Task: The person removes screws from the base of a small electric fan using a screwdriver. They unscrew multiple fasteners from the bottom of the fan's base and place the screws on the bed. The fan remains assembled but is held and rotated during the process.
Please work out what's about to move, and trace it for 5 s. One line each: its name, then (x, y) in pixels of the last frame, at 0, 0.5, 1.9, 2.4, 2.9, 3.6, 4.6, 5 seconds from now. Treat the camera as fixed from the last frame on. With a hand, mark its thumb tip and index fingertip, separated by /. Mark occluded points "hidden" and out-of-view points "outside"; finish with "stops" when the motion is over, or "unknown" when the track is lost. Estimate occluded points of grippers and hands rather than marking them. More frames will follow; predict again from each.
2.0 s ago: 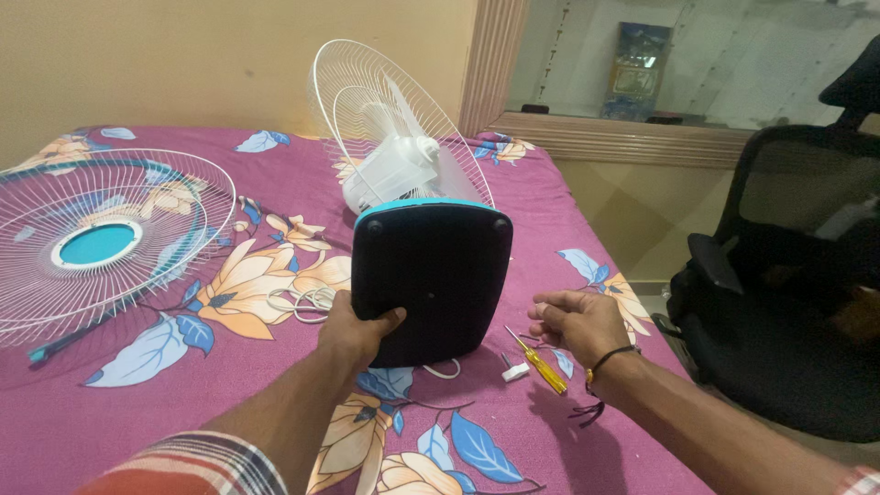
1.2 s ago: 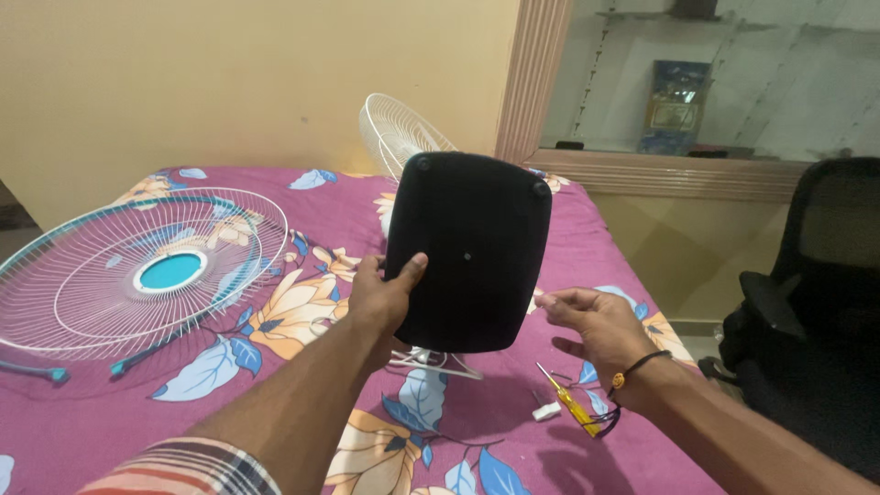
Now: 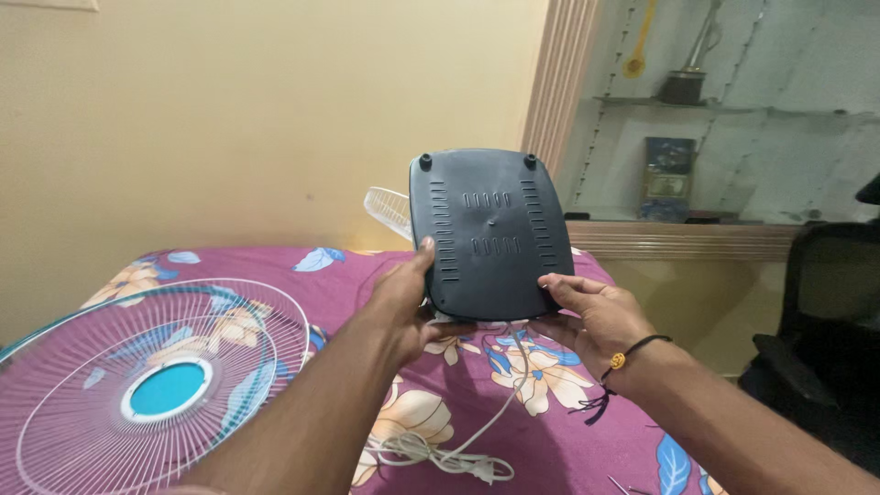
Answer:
table fan with black base: (488, 234) (475, 238) (484, 218) (498, 220) (501, 221) (500, 223) (496, 225) (504, 228)
small silver screw: (545, 285) hidden (497, 275) (479, 275) (467, 286) stops
left hand: (429, 239)/(462, 262) (430, 259)/(465, 285) (437, 236)/(469, 253) (449, 236)/(481, 255) (453, 235)/(485, 257) (447, 237)/(474, 259) (451, 238)/(473, 260) (455, 238)/(480, 256)
right hand: (555, 281)/(541, 285) (553, 274)/(546, 282) (501, 280)/(498, 276) (484, 272)/(476, 270) (476, 283)/(476, 280) (472, 280)/(475, 276) (464, 285)/(471, 284) (496, 286)/(493, 281)

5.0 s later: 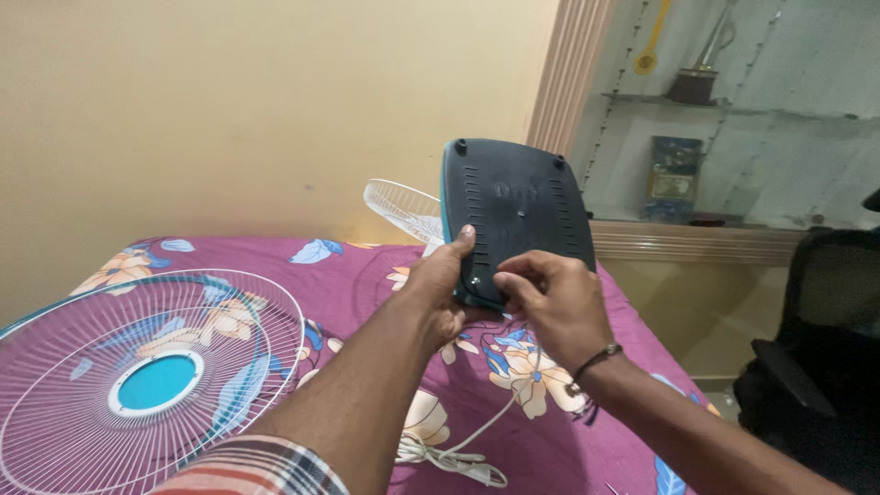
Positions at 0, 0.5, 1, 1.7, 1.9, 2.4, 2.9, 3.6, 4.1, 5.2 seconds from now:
table fan with black base: (514, 220) (508, 217) (498, 219) (505, 217) (499, 225) (498, 219) (506, 225) (483, 219) stops
yellow screwdriver: hidden outside outside outside outside outside (704, 448) (552, 301) (494, 298) (484, 286)
small silver screw: (474, 281) (473, 278) (466, 284) hidden hidden hidden (450, 289) (439, 280) (450, 290) (440, 288)
left hand: (463, 228)/(488, 249) (463, 230)/(476, 251) (453, 237)/(456, 260) (448, 235)/(469, 229) (444, 247)/(473, 229) (444, 238)/(469, 239) (447, 241)/(485, 255) (429, 233)/(470, 261) (435, 240)/(479, 268) (434, 239)/(476, 269)
right hand: (506, 279)/(502, 274) (631, 353)/(625, 354) outside outside outside outside (733, 470)/(713, 448) (570, 312)/(565, 294) (497, 307)/(500, 286) (490, 296)/(487, 272)

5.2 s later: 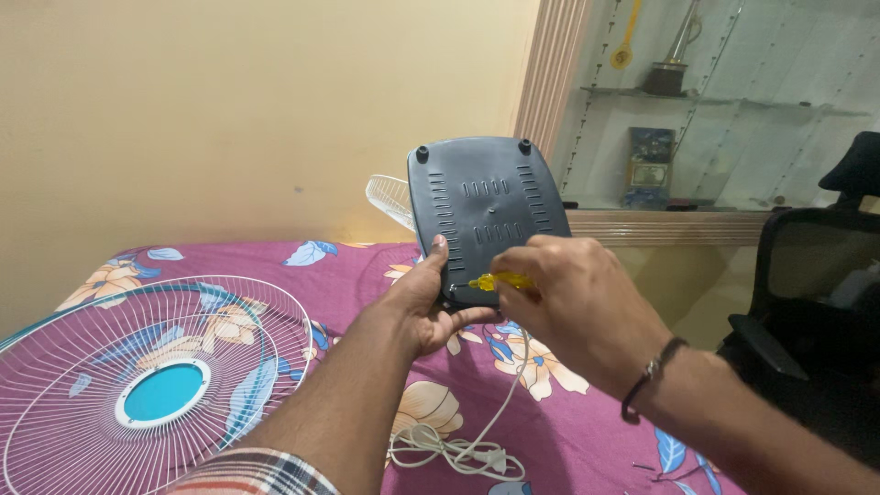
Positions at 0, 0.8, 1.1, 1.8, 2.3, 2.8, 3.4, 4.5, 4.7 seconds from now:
small silver screw: (452, 287) (452, 289) (453, 288) (455, 290) (456, 288) (458, 290) (449, 289) (429, 275) (432, 277)
left hand: (435, 237)/(477, 265) (436, 239)/(477, 265) (439, 237)/(482, 266) (440, 240)/(479, 268) (438, 236)/(479, 258) (442, 241)/(473, 266) (435, 236)/(467, 276) (415, 231)/(449, 242) (421, 232)/(451, 246)
right hand: (503, 292)/(497, 269) (497, 251)/(504, 259) (507, 284)/(506, 270) (502, 276)/(508, 275) (500, 279)/(515, 276) (491, 273)/(492, 266) (496, 271)/(496, 296) (514, 278)/(501, 257) (505, 286)/(491, 261)

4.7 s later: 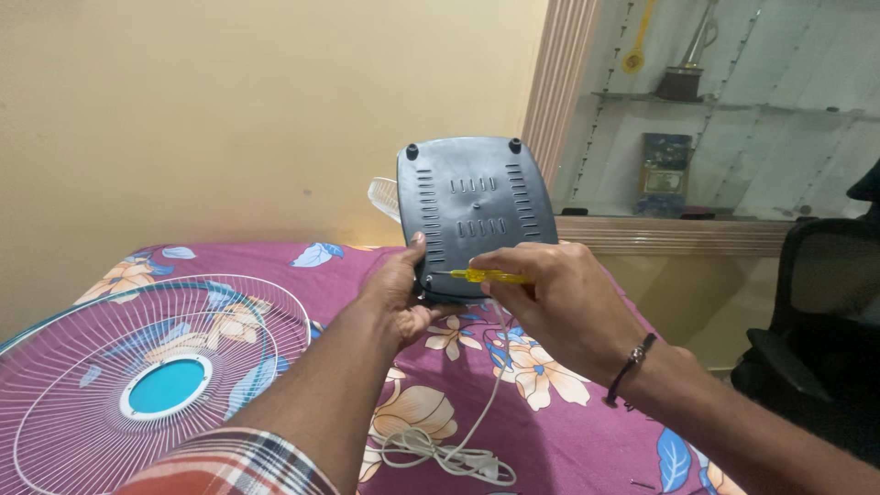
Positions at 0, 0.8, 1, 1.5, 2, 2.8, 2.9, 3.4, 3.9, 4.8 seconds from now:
table fan with black base: (474, 213) (479, 216) (478, 216) (480, 214) (479, 215) (475, 216) (480, 216) (492, 218) (491, 217) (483, 218)
yellow screwdriver: (481, 275) (482, 275) (483, 277) (483, 276) (480, 276) (456, 280) (466, 282) (508, 273) (492, 274) (474, 279)
left hand: (418, 233)/(449, 248) (419, 237)/(452, 254) (420, 234)/(456, 248) (421, 235)/(456, 250) (421, 233)/(457, 249) (419, 239)/(456, 254) (421, 240)/(456, 256) (430, 230)/(467, 248) (429, 228)/(467, 245) (426, 241)/(458, 255)
right hand: (489, 287)/(477, 263) (484, 281)/(474, 259) (487, 284)/(479, 265) (489, 284)/(479, 263) (492, 282)/(475, 264) (477, 276)/(483, 280) (486, 275)/(495, 298) (506, 281)/(501, 267) (498, 284)/(487, 265) (490, 271)/(496, 296)

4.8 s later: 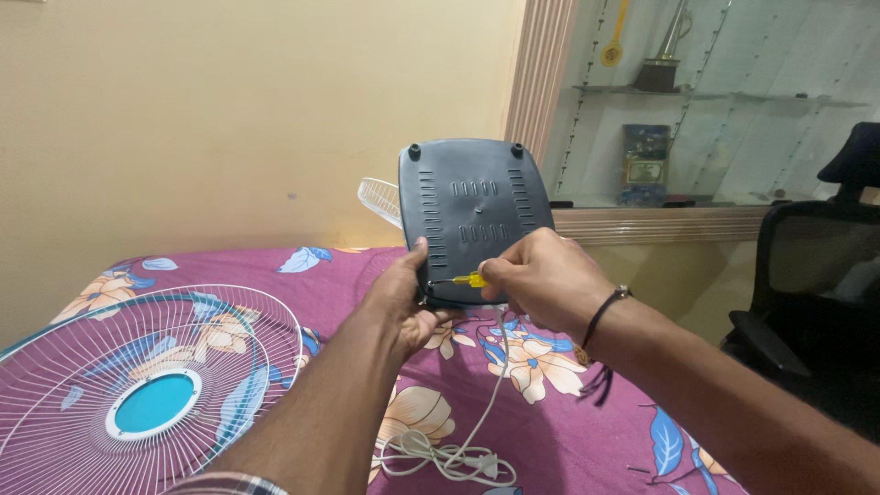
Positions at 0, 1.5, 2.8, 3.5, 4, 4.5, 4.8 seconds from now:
table fan with black base: (474, 217) (476, 202) (451, 203) (458, 208) (455, 207) (454, 198) (461, 201)
yellow screwdriver: (472, 279) (503, 240) (447, 234) (461, 224) (458, 226) (459, 230) (467, 230)
small silver screw: (430, 283) (424, 253) (418, 258) (425, 259) stops
left hand: (418, 242)/(451, 255) (448, 263)/(411, 249) (436, 260)/(398, 253) (443, 259)/(404, 250) (444, 264)/(409, 253) stops
right hand: (488, 270)/(494, 296) (513, 240)/(506, 228) (457, 215)/(452, 215) (472, 220)/(483, 214) (458, 207)/(464, 204) (448, 205)/(480, 211) (466, 203)/(488, 204)

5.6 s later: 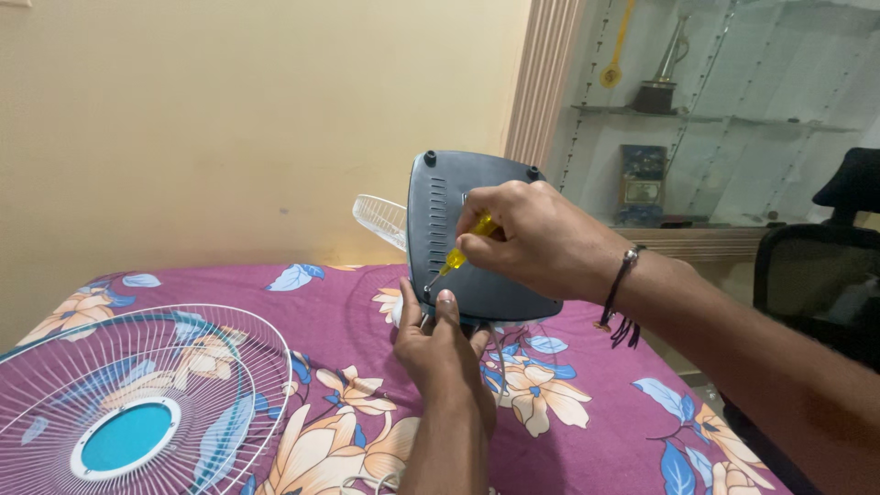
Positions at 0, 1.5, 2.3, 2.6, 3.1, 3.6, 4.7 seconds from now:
table fan with black base: (454, 234) (465, 243) (471, 246) (473, 245) (473, 273) (460, 233) (469, 229)
yellow screwdriver: (458, 256) (460, 238) (465, 235) (464, 233) (440, 238) (462, 241) (478, 245)
left hand: (443, 288)/(405, 279) (446, 282)/(408, 272) (452, 284)/(411, 274) (453, 281)/(413, 273) (461, 288)/(428, 270) (454, 277)/(417, 267) (458, 281)/(424, 271)
right hand: (459, 240)/(466, 238) (458, 207)/(480, 216) (472, 199)/(477, 195) (465, 206)/(471, 199) (412, 208)/(443, 208) (446, 208)/(500, 238) (470, 243)/(483, 239)

